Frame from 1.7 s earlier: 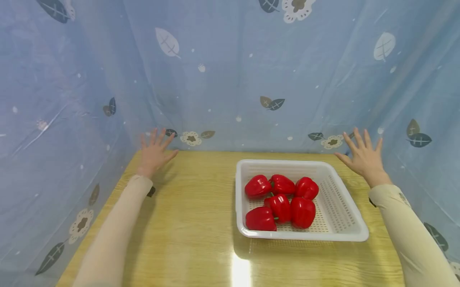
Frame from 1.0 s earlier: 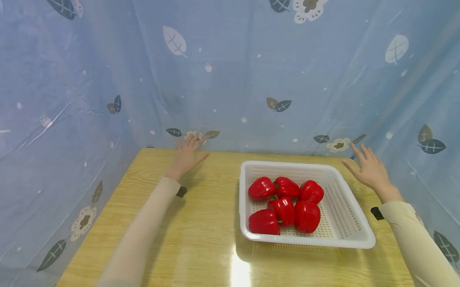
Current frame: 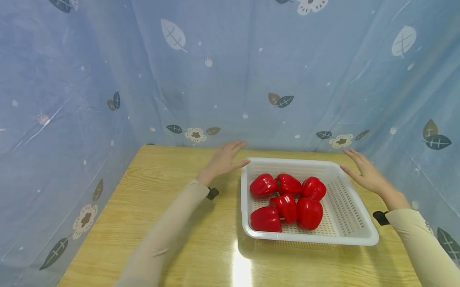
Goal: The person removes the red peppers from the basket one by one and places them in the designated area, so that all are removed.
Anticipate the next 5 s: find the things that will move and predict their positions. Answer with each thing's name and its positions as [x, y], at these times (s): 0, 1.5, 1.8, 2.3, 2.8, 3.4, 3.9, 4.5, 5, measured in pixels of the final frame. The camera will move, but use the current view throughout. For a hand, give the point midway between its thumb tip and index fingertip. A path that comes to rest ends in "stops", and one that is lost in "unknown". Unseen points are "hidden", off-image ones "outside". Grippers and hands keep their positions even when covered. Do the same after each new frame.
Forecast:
red bell pepper: [264, 186] [264, 186] [264, 185] [265, 185] [266, 185] [266, 183] [266, 181] [265, 177] [262, 173]
left hand: [250, 152] [276, 176] [276, 179] [273, 185] [272, 184] [272, 183] [272, 182] [271, 176] [268, 172]
right hand: [347, 158] [330, 169] [331, 169] [332, 170] stops

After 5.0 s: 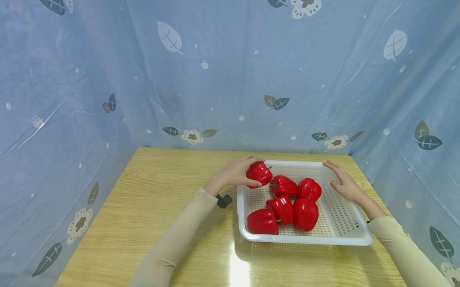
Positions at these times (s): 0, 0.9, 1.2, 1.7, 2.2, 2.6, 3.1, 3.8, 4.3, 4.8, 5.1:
red bell pepper: [259, 174] [247, 164] [241, 161] [230, 164] [220, 169] [212, 173] [207, 176] [203, 178] stops
left hand: [265, 173] [252, 163] [245, 159] [232, 163] [223, 167] [215, 171] [210, 174] [206, 174] [206, 174] [208, 170] [213, 168]

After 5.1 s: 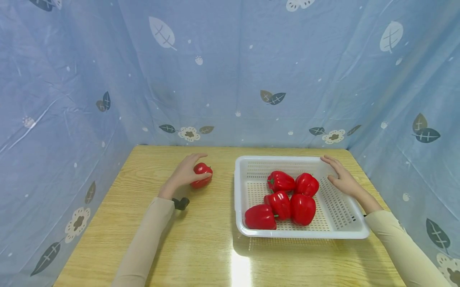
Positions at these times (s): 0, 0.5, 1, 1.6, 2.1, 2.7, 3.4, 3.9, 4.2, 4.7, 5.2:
left hand: [210, 165] [219, 162] [233, 163] [248, 172] [261, 181] [270, 197] [272, 211] [272, 217] [270, 219] [270, 221] [270, 213]

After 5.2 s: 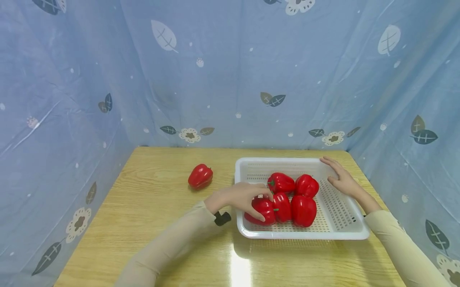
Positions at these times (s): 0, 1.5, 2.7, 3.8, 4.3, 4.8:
red bell pepper: [261, 212] [238, 176] [195, 167] [178, 171] [178, 175] [179, 175]
left hand: [270, 213] [242, 176] [196, 164] [179, 167] stops

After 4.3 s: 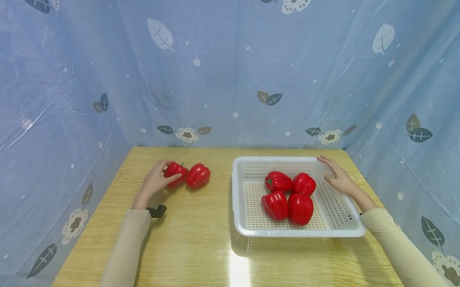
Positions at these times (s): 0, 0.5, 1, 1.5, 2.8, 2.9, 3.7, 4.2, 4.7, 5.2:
left hand: [177, 169] [177, 168] [178, 166] [184, 158] [215, 151] [218, 151] [244, 150] [261, 156] [273, 164] [281, 170]

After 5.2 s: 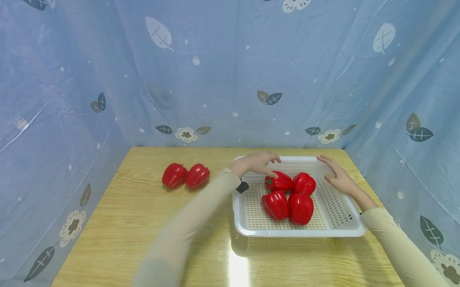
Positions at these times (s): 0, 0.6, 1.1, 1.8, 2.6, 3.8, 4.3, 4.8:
red bell pepper: [279, 182] [280, 182] [280, 182] [279, 179] [277, 169] [249, 151] [234, 151] [219, 151]
left hand: [281, 170] [283, 181] [283, 182] [282, 179] [277, 169] [247, 151] [232, 151] [216, 151]

